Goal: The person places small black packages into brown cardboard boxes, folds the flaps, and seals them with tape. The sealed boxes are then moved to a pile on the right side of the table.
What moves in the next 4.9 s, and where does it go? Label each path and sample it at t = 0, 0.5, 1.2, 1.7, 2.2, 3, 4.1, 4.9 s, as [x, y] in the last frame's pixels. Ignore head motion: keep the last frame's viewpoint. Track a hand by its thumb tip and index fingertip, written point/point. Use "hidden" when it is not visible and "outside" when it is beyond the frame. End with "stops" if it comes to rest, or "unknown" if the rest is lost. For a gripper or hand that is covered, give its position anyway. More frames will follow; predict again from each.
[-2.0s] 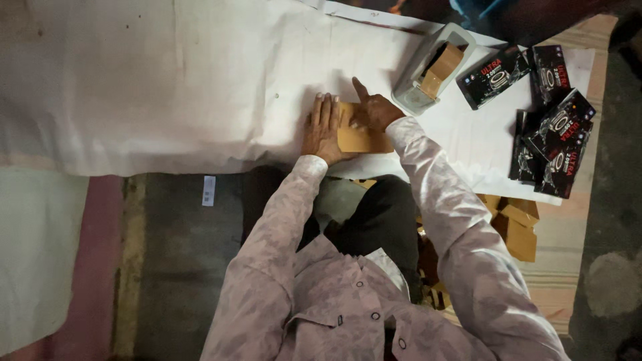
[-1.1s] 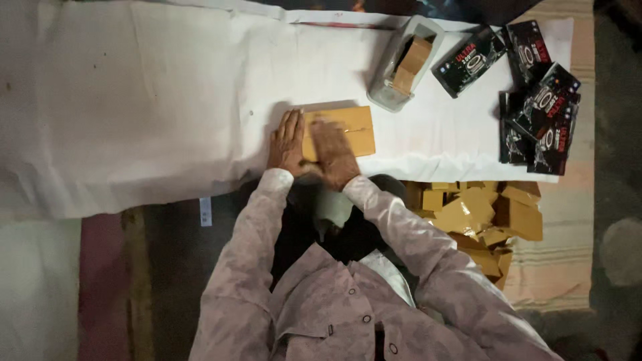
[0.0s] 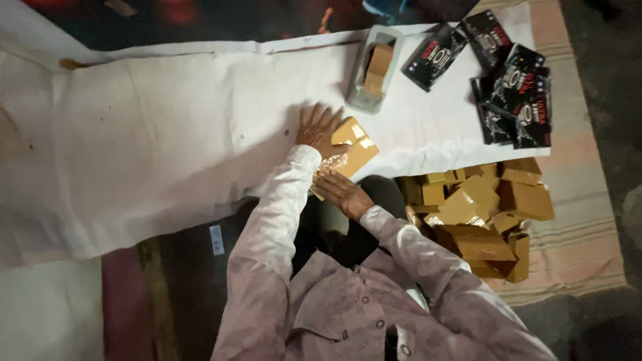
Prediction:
brown cardboard box: [339, 155] [319, 142] [318, 146] [315, 139] [313, 138] [330, 137] [321, 135] [315, 144]
left hand: [345, 151]/[340, 110] [310, 139]/[293, 141] [294, 126]/[276, 125] [290, 125]/[279, 128] [288, 125]/[276, 126] [285, 149]/[284, 139] [281, 132]/[278, 125] [297, 152]/[276, 154]
right hand: [328, 197]/[313, 183] [324, 149]/[331, 120] [324, 131]/[327, 121] [314, 131]/[327, 111] [326, 136]/[351, 114] [381, 129]/[373, 121] [304, 124]/[311, 121] [334, 115]/[344, 107]

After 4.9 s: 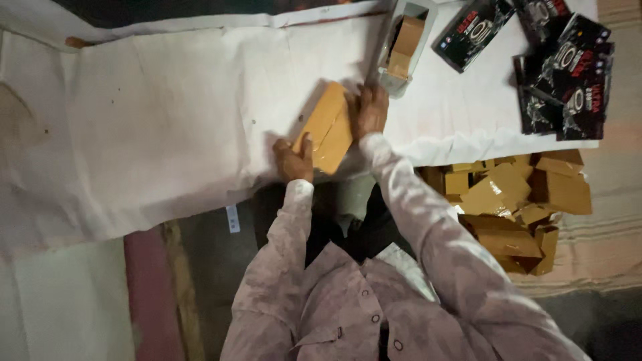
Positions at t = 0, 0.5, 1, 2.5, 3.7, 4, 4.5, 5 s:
brown cardboard box: [328, 128] [329, 117] [326, 113] [581, 187] stops
black ULTRA package: [568, 56] [568, 56] [568, 56] [568, 56] [337, 112] [337, 115] [338, 110] [340, 105]
left hand: [310, 136]/[288, 137] [331, 144]/[321, 157] [338, 111]/[313, 83] [315, 127]/[293, 110] [296, 121]/[289, 110] [341, 107]/[305, 99] [334, 105]/[303, 96] [331, 103]/[299, 92]
right hand: [351, 95]/[362, 85] [350, 142]/[360, 121] [352, 129]/[372, 114] [504, 112]/[515, 109] [383, 154]/[392, 131] [431, 168]/[426, 169] [467, 189]/[465, 190] [469, 183]/[468, 185]

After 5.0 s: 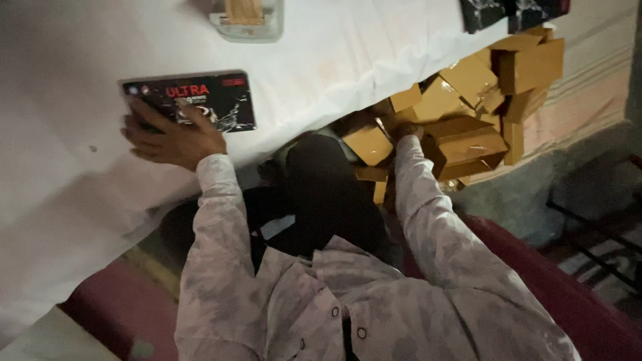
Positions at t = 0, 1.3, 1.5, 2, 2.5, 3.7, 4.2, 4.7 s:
black ULTRA package: [189, 103] [225, 107] [124, 146] [179, 96] [233, 128] [222, 72] [206, 74] [194, 77]
brown cardboard box: hidden [358, 149] [266, 126] [227, 136] [214, 135] [207, 91] [193, 90] [178, 97]
left hand: [181, 100]/[131, 102] [229, 154]/[195, 96] [151, 168]/[96, 152] [169, 170]/[138, 123] [215, 163]/[214, 123] [221, 128]/[173, 58] [214, 118]/[187, 60] [209, 99]/[184, 67]
right hand: [405, 113]/[405, 115] [512, 155]/[509, 156] [367, 92]/[377, 98] [240, 149]/[229, 125] [261, 151]/[253, 144] [260, 92]/[237, 38] [258, 90]/[249, 76] [232, 112]/[228, 64]

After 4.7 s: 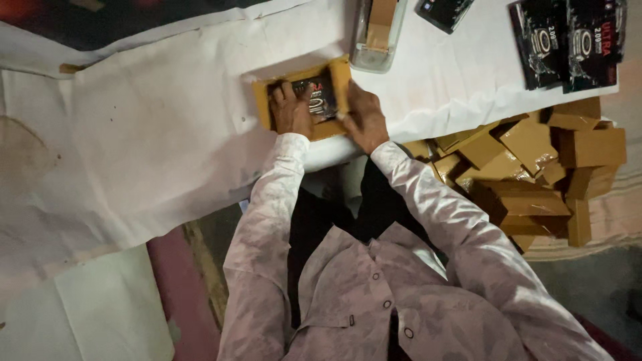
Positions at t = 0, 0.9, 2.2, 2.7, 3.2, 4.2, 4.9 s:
black ULTRA package: [304, 98] [300, 98] [335, 80] hidden hidden hidden hidden
brown cardboard box: [304, 100] [307, 99] [340, 88] [289, 97] [308, 92] [309, 89] [315, 100]
strip of brown tape: hidden hidden hidden hidden [379, 39] [371, 76] [315, 100]
left hand: [320, 109]/[313, 81] [276, 115]/[271, 105] [336, 109]/[327, 51] [333, 127]/[331, 73] [354, 112]/[360, 62] [354, 109]/[361, 59] [354, 121]/[350, 115]
right hand: [341, 116]/[350, 81] [298, 118]/[290, 106] [348, 101]/[374, 76] [366, 72]/[365, 61] [373, 36]/[390, 41] [374, 84]/[373, 92] [316, 102]/[322, 101]

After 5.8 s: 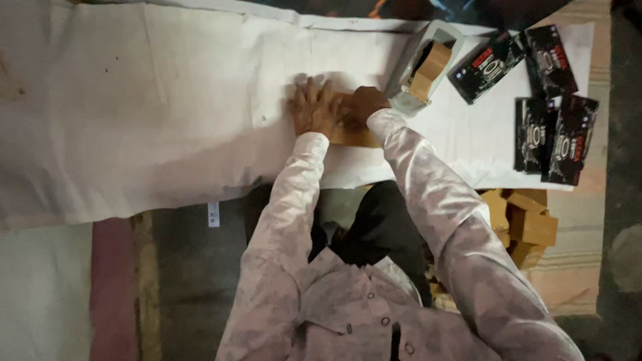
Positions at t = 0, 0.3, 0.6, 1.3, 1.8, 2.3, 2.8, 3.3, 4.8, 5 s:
brown cardboard box: [339, 119] [344, 114] [346, 117] [335, 133] [341, 123] [338, 132] [340, 138] [342, 140] [355, 133] [348, 122]
left hand: [341, 97]/[328, 78] [338, 95]/[323, 89] [332, 95]/[325, 90] [325, 153]/[305, 154] [337, 111]/[323, 89] [319, 98]/[302, 100] [311, 119]/[297, 122] [320, 125]/[302, 105] [316, 125]/[306, 107] [316, 124]/[300, 86]
right hand: [349, 103]/[361, 100] [381, 118]/[401, 111] [323, 132]/[338, 100] [320, 104]/[341, 71] [331, 158]/[334, 136] [373, 153]/[369, 131] [379, 133]/[381, 124] [367, 128]/[387, 117] [411, 97]/[397, 92] [393, 107]/[379, 99]

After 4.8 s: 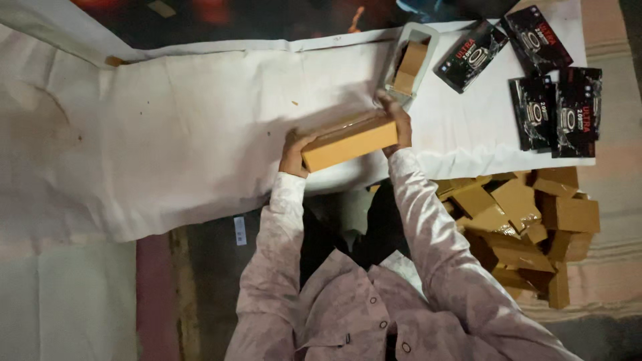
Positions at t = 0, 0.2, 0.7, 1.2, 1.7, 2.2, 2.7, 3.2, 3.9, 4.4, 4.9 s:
brown cardboard box: [347, 140] [339, 131] [331, 142] [333, 140] [341, 146] [353, 126] [331, 156] [333, 157] [329, 141] [337, 132] [337, 132]
left hand: [310, 138]/[301, 123] [308, 136]/[290, 105] [300, 138]/[288, 125] [296, 136]/[291, 123] [316, 161]/[303, 160] [336, 141]/[321, 134] [319, 128]/[310, 130] [296, 138]/[297, 141] [293, 126]/[294, 130] [324, 128]/[313, 114] [336, 134]/[335, 115]
right hand: [391, 101]/[381, 98] [378, 112]/[367, 107] [339, 137]/[355, 114] [346, 120]/[355, 113] [362, 119]/[379, 106] [357, 160]/[367, 139] [343, 145]/[353, 122] [342, 132]/[358, 106] [358, 118]/[364, 107] [363, 136]/[369, 114] [339, 134]/[345, 110]

